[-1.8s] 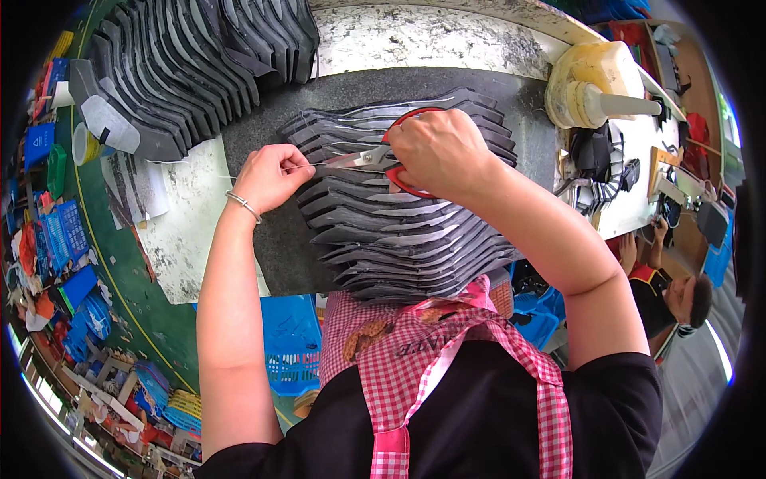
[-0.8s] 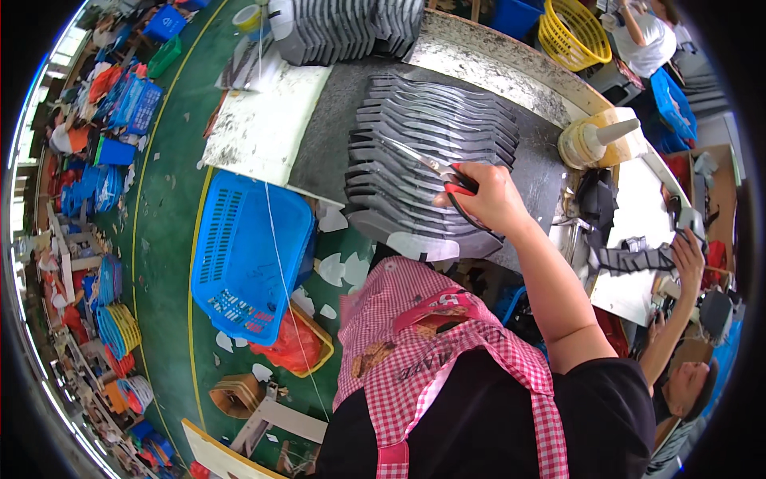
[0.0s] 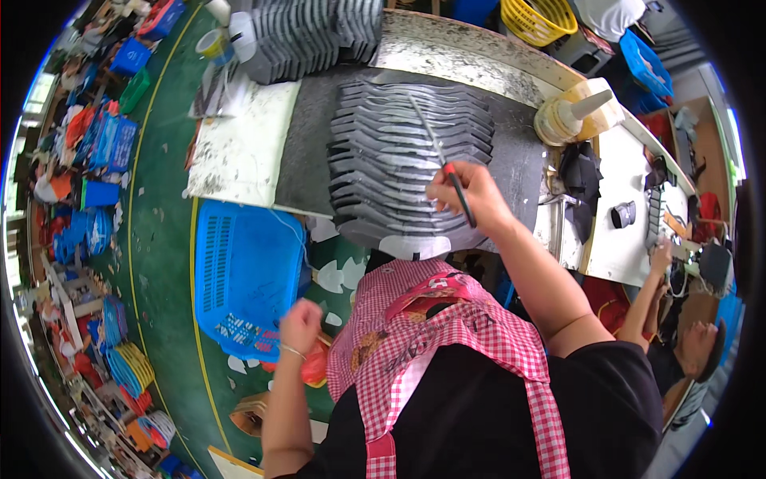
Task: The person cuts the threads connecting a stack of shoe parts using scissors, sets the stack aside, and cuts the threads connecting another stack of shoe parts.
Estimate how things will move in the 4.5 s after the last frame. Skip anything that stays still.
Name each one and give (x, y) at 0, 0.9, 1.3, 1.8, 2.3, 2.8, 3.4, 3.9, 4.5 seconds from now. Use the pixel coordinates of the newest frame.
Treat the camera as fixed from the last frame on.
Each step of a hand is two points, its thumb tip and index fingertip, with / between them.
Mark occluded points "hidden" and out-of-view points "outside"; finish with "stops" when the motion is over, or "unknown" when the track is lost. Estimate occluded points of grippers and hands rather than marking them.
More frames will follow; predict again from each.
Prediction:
red-handled scissors: (444, 164) (458, 114) (453, 118) (450, 117) (416, 119) (396, 122) (450, 105) (450, 131) (415, 132)
thin white string: (299, 257) (373, 141) (373, 139) (367, 126) (360, 132) (354, 134) (386, 138) (372, 140) (363, 138)
left hand: (317, 312)/(317, 313) (369, 146)/(364, 149) (367, 137)/(358, 142) (364, 131)/(350, 134) (358, 135)/(342, 134) (348, 136)/(347, 137) (380, 142)/(378, 143) (369, 144)/(353, 146) (361, 140)/(346, 135)
right hand: (425, 191)/(434, 191) (454, 129)/(467, 122) (451, 133)/(461, 123) (452, 136)/(461, 123) (424, 136)/(438, 116) (411, 131)/(421, 127) (444, 124)/(454, 117) (460, 147)/(465, 132) (429, 149)/(438, 129)

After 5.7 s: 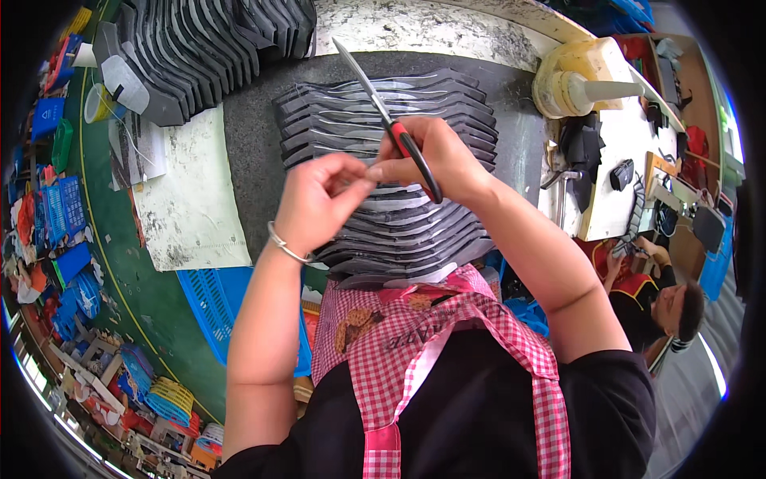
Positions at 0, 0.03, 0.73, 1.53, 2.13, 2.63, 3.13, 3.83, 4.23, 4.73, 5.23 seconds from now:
red-handled scissors: (390, 123) (393, 125) (435, 154) (369, 168) (444, 159) (429, 175) (430, 158) (374, 176) (421, 158) (429, 199) (441, 195)
thin white string: (371, 175) (374, 178) (335, 188) (309, 178) (366, 201) (345, 206) (338, 190) (310, 189) (341, 190) (335, 183) (335, 172)
left hand: (366, 186)/(366, 180) (370, 187)/(369, 182) (330, 189)/(321, 191) (306, 182)/(303, 181) (360, 205)/(357, 201) (342, 209)/(332, 209) (332, 191)/(311, 194) (313, 194)/(308, 192) (348, 194)/(348, 178) (331, 184)/(321, 183) (326, 172)/(308, 171)
right hand: (374, 174)/(387, 161) (380, 176)/(393, 160) (455, 167)/(457, 145) (394, 169)/(398, 159) (436, 186)/(450, 172) (450, 185)/(452, 166) (445, 181)/(456, 153) (400, 181)/(407, 166) (422, 185)/(435, 157) (433, 220)/(446, 193) (445, 218)/(459, 192)

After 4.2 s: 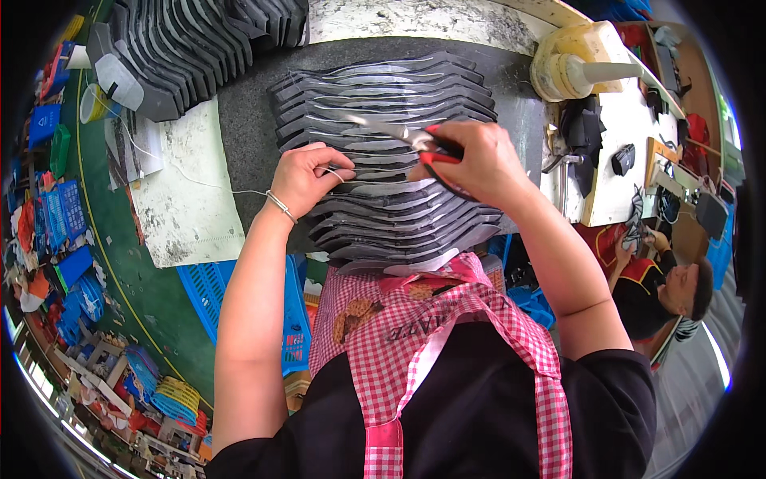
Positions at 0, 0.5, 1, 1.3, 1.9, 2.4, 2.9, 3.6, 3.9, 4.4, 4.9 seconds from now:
red-handled scissors: (419, 140) (429, 182) (441, 178) (458, 176) (437, 203) (429, 201) (463, 209) (544, 172) (387, 310) (412, 267) (452, 154)
thin white string: (339, 176) (332, 169) (333, 157) (200, 181) (323, 229) (317, 231) (296, 221) (286, 359) (308, 338) (318, 336) (352, 232)
left hand: (347, 180)/(346, 164) (329, 171)/(319, 169) (324, 159)/(305, 158) (291, 152)/(282, 175) (416, 237)/(405, 235) (410, 240)/(395, 244) (383, 245)/(358, 241) (350, 387)/(348, 382) (355, 382)/(352, 376) (387, 309)/(372, 278) (343, 237)/(341, 232)
right hand: (421, 166)/(434, 138) (434, 204)/(446, 176) (446, 201)/(460, 174) (450, 204)/(467, 181) (429, 227)/(433, 207) (412, 244)/(418, 218) (458, 240)/(461, 220) (541, 200)/(545, 179) (407, 320)/(397, 297) (420, 285)/(416, 262) (453, 178)/(464, 157)

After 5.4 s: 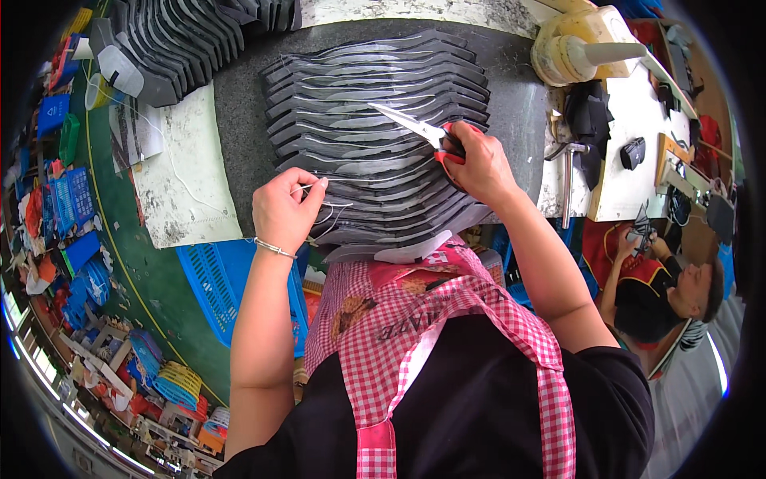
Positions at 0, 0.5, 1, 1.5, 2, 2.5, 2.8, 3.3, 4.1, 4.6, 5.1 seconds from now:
red-handled scissors: (436, 137) (410, 154) (377, 154) (377, 159) (451, 157) (435, 149) (426, 146) (371, 166) (417, 209) (460, 163) (434, 163)
thin white string: (323, 182) (325, 183) (323, 184) (321, 192) (364, 213) (331, 190) (324, 180) (312, 179) (308, 267) (345, 221) (325, 202)
left hand: (324, 181)/(312, 187) (324, 165)/(305, 170) (309, 168)/(305, 170) (316, 185)/(313, 186) (355, 216)/(355, 214) (328, 189)/(315, 193) (327, 174)/(303, 182) (310, 178)/(305, 176) (389, 248)/(387, 242) (337, 223)/(334, 222) (334, 196)/(321, 200)
right hand: (443, 157)/(451, 137) (432, 166)/(437, 132) (409, 153)/(413, 144) (402, 169)/(411, 154) (438, 185)/(445, 161) (445, 167)/(452, 146) (444, 166)/(450, 141) (401, 170)/(406, 159) (401, 249)/(410, 231) (455, 181)/(466, 162) (450, 181)/(456, 161)

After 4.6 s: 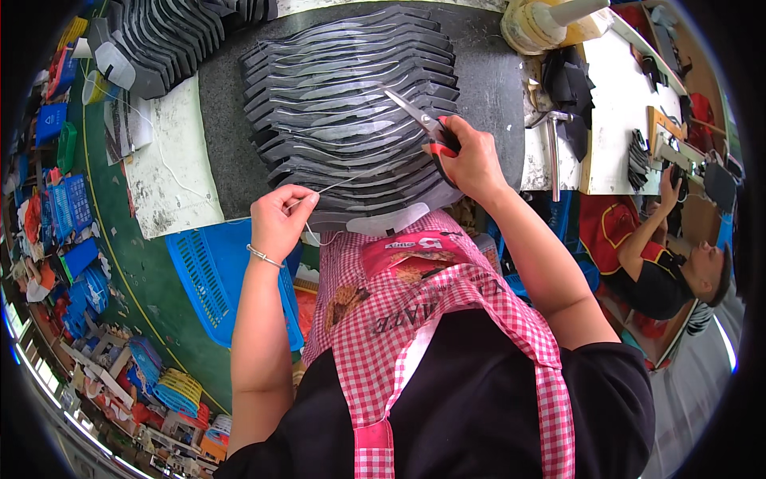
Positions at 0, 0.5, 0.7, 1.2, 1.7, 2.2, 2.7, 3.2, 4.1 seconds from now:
red-handled scissors: (433, 128) (408, 132) (407, 125) (350, 151) (367, 142) (431, 137) (364, 146) (395, 121) (426, 140)
thin white string: (320, 193) (301, 176) (302, 186) (302, 191) (351, 185) (343, 218) (349, 192) (332, 170) (395, 196)
left hand: (313, 197)/(311, 197) (309, 170)/(297, 176) (309, 163)/(290, 169) (296, 164)/(291, 164) (351, 191)/(353, 188) (339, 220)/(340, 219) (325, 183)/(332, 183) (370, 191)/(366, 179) (387, 200)/(382, 199)
right hand: (429, 147)/(439, 128) (426, 149)/(429, 127) (422, 144)/(428, 117) (374, 150)/(380, 141) (358, 186)/(368, 167) (416, 175)/(425, 163) (353, 203)/(362, 177) (370, 174)/(383, 161) (403, 188)/(416, 169)

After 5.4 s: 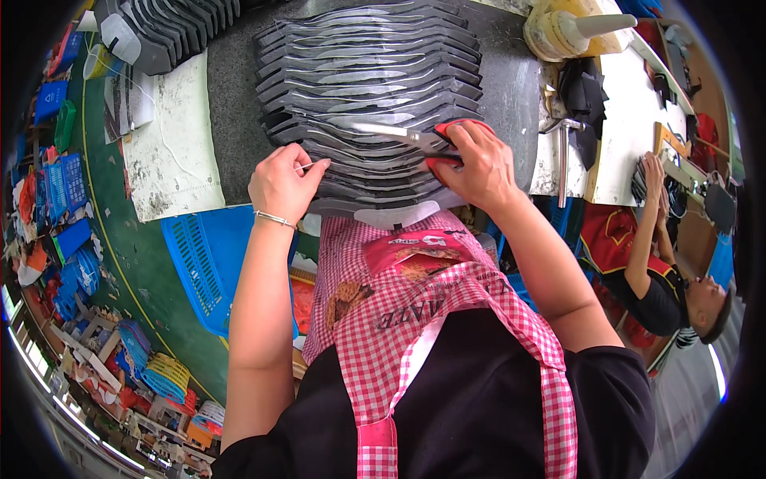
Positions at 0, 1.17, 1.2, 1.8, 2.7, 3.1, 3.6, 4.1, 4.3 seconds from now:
red-handled scissors: (421, 140) (437, 153) (443, 155) (428, 155) (376, 148) (449, 168) (436, 165) (378, 182) (372, 177)
thin white string: (311, 165) (362, 199) (357, 201) (309, 176) (260, 219) (352, 210) (266, 179) (254, 178) (252, 178)
left hand: (323, 164)/(304, 170) (357, 205)/(354, 202) (353, 205)/(350, 203) (319, 175)/(304, 180) (341, 199)/(341, 197) (350, 212)/(345, 212) (337, 188)/(319, 195) (316, 191)/(312, 188) (311, 191)/(310, 188)
right hand: (436, 162)/(443, 132) (440, 175)/(448, 154) (441, 175)/(449, 153) (449, 169)/(452, 148) (372, 189)/(388, 165) (450, 183)/(461, 165) (455, 175)/(458, 159) (405, 185)/(406, 168) (398, 186)/(400, 163)

